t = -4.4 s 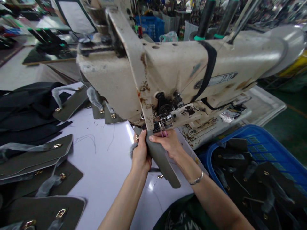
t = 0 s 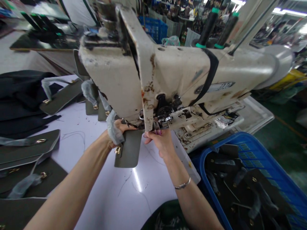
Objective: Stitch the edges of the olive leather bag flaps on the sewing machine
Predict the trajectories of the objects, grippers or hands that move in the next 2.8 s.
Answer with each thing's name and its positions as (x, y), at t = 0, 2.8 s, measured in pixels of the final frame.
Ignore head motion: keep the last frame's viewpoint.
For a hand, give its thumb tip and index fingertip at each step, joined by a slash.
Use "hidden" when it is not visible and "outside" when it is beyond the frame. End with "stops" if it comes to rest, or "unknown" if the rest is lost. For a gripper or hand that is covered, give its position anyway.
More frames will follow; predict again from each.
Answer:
olive leather bag flap with wrapped handle: (129, 144) (160, 189)
left hand: (138, 123)/(137, 119) (103, 167)/(98, 160)
right hand: (146, 133)/(146, 135) (202, 117)/(201, 113)

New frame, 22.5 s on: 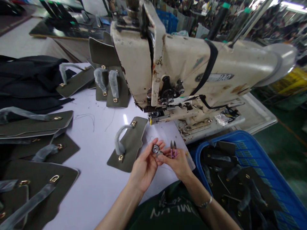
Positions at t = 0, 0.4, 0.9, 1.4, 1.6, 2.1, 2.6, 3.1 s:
pink thread snips: (173, 150) (174, 149) (187, 147) (176, 142) (173, 142) (174, 139) (159, 142) (148, 144)
small metal bobbin case: (156, 149) (160, 151) (159, 152) (168, 160) (165, 159) (149, 151) (137, 148) (136, 149)
left hand: (153, 144)/(157, 140) (158, 148)/(157, 137) (159, 152)/(159, 150) (169, 162)/(169, 158) (167, 163)/(165, 158) (150, 155)/(151, 145) (137, 151)/(139, 142) (135, 153)/(139, 143)
right hand: (158, 158)/(159, 155) (158, 155)/(160, 154) (171, 146)/(175, 151) (163, 140)/(167, 145) (162, 139)/(168, 145) (167, 138)/(168, 141) (152, 146)/(152, 138) (140, 147)/(143, 145)

